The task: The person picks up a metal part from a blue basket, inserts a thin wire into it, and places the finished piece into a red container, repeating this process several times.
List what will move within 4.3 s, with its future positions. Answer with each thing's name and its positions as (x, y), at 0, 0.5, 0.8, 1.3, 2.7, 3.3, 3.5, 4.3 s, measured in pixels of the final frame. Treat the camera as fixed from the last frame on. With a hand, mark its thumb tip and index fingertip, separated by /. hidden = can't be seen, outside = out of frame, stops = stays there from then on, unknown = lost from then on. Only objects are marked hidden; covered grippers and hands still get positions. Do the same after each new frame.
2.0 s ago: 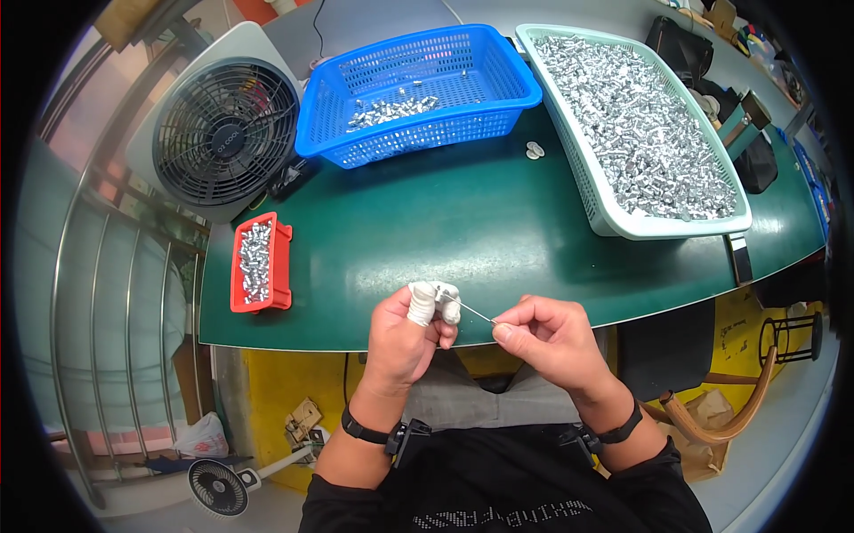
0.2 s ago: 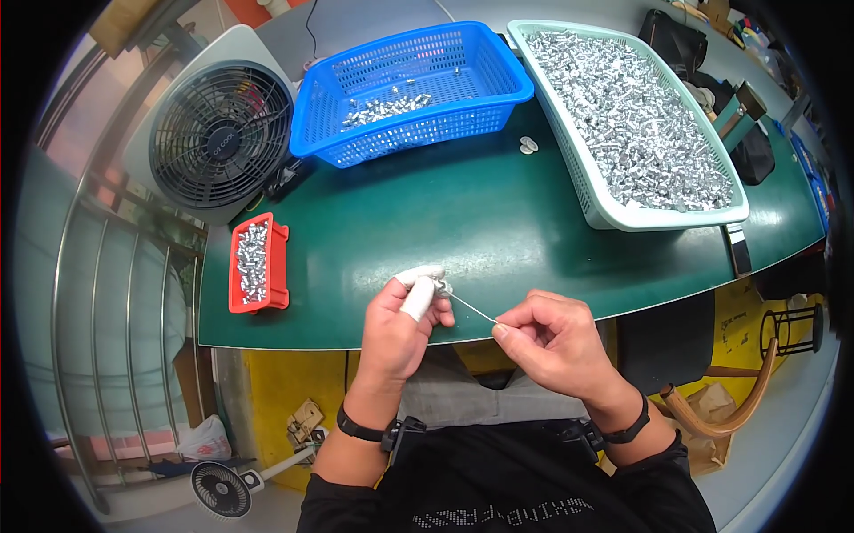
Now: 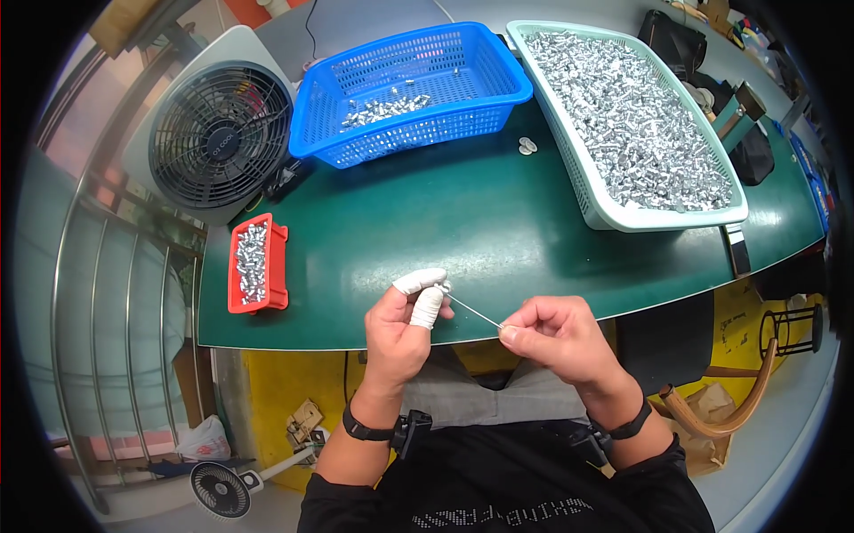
thin metal needle tool: (472, 310) (481, 306) (475, 307) (479, 296) (485, 266) (488, 261) (493, 265) (447, 280)
small silver metal part: (442, 286) (449, 285) (444, 288) (446, 279) (371, 254) (375, 250) (377, 251) (388, 257)
left hand: (433, 295)/(442, 277) (439, 291)/(445, 273) (436, 294)/(443, 274) (439, 290)/(445, 271) (359, 262)/(369, 241) (362, 259)/(374, 238) unknown
right hand: (507, 335)/(506, 335) (516, 327)/(513, 330) (509, 331)/(504, 329) (513, 320)/(510, 320) (511, 300)/(510, 294) (517, 297)/(517, 289) (520, 299)/(521, 292) (481, 306)/(480, 299)

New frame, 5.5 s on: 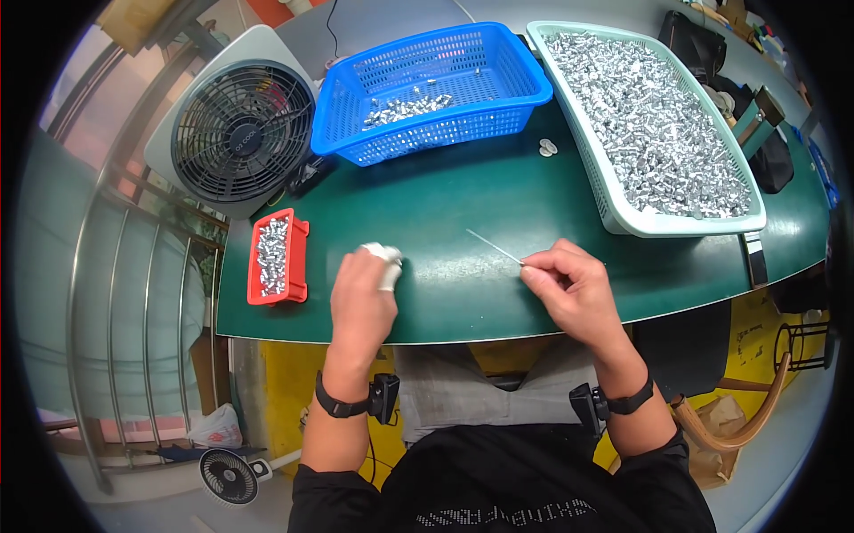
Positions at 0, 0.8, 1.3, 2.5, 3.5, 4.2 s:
thin metal needle tool: (495, 248) (517, 260) (522, 236) (477, 288) (488, 270) (478, 269)
left hand: (385, 261)/(387, 246) (398, 101)/(387, 97) (487, 477)/(508, 413) (242, 278)/(239, 263) (429, 252)/(439, 234) (433, 255)/(436, 235)
right hand: (527, 278)/(526, 272) (554, 298)/(553, 287) (560, 282)/(550, 276) (518, 333)/(509, 322) (516, 301)/(512, 292) (512, 299)/(507, 293)

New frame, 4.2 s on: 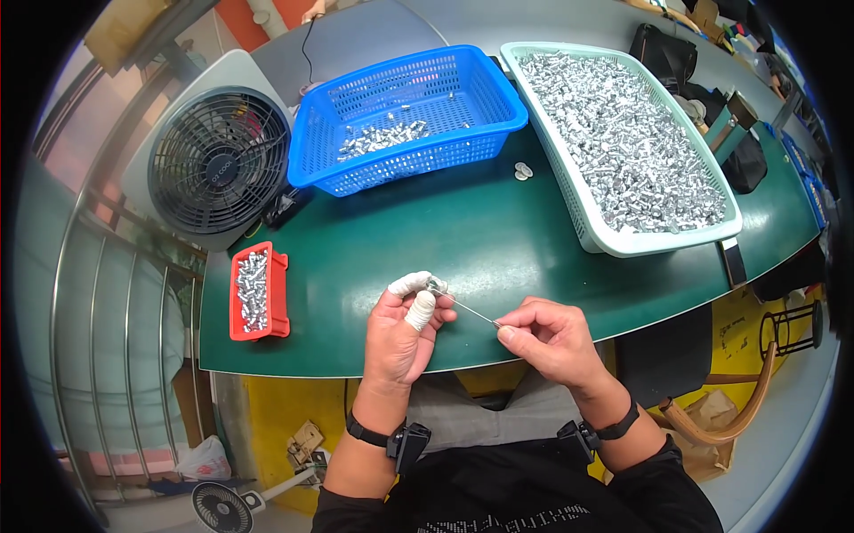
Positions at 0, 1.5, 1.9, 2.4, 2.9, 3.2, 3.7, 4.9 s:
thin metal needle tool: (470, 309) (452, 331) (434, 327) (445, 325) (475, 323) (478, 341) (442, 349) (453, 344)
small silver metal part: (435, 285) (395, 300) (399, 302) (410, 306) (449, 320) (462, 338) (363, 317) (423, 338)
left hand: (424, 298)/(426, 278) (378, 302)/(392, 296) (375, 296)/(409, 298) (390, 300)/(421, 306) (443, 307)/(450, 316) (450, 329)/(458, 326) (350, 314)/(370, 310) (412, 330)/(421, 323)
right hand: (504, 337)/(499, 331) (479, 353)/(476, 346) (471, 358)/(470, 352) (475, 350)/(472, 345) (505, 336)/(501, 335) (513, 350)/(508, 351) (484, 377)/(480, 374) (495, 357)/(492, 353)

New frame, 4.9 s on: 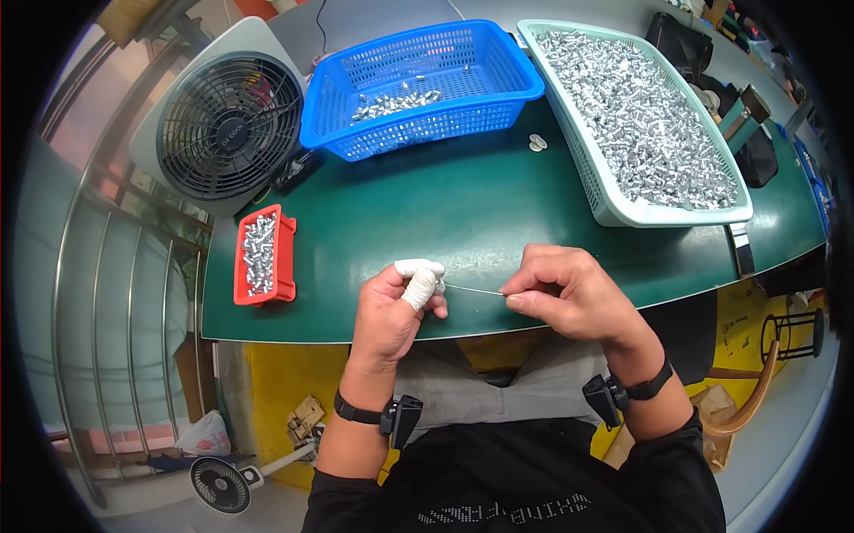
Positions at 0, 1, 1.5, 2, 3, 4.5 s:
thin metal needle tool: (472, 289) (482, 315) (516, 266) (518, 261) (496, 283) (480, 248)
small silver metal part: (439, 285) (446, 314) (393, 252) hidden hidden hidden
left hand: (428, 276)/(438, 269) (437, 301)/(445, 299) (412, 254)/(403, 246) (395, 245)/(388, 235) (394, 91)/(374, 90) (419, 249)/(423, 231)
right hand: (516, 304)/(512, 300) (526, 316)/(521, 310) (539, 287)/(538, 282) (544, 284)/(542, 277) (546, 318)/(544, 309) (523, 283)/(518, 274)

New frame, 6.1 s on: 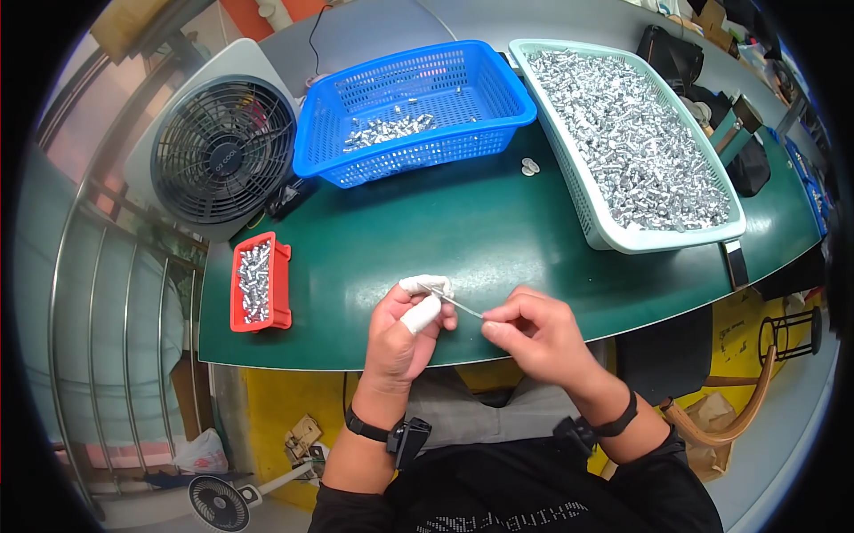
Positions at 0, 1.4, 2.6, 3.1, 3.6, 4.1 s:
thin metal needle tool: (455, 302) (498, 313) (529, 314) (477, 329) (486, 322) (490, 337)
small silver metal part: (438, 292) (467, 297) (465, 293) (430, 295) (446, 298) (446, 314)
left hand: (430, 300)/(437, 283) (455, 295)/(466, 296) (460, 304)/(472, 286) (416, 302)/(430, 281) (432, 304)/(444, 285) (442, 318)/(449, 299)
right hand: (498, 323)/(497, 315) (520, 327)/(515, 328) (572, 338)/(563, 334) (512, 356)/(513, 352) (518, 346)/(516, 340) (525, 357)/(517, 356)

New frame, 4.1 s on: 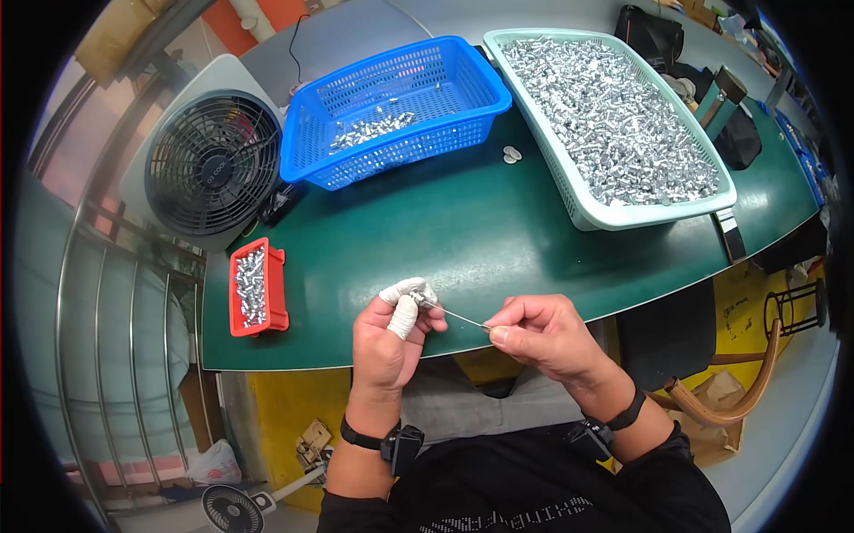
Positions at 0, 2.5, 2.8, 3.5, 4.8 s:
thin metal needle tool: (460, 317) (462, 266) stops
small silver metal part: (418, 297) (400, 271) (407, 271) (406, 265) (404, 278)
left hand: (413, 302)/(419, 283) (404, 286)/(397, 261) (408, 287)/(400, 260) (402, 280)/(399, 255) (397, 283)/(400, 265)
right hand: (497, 335)/(490, 335) (497, 294)/(495, 288) stops

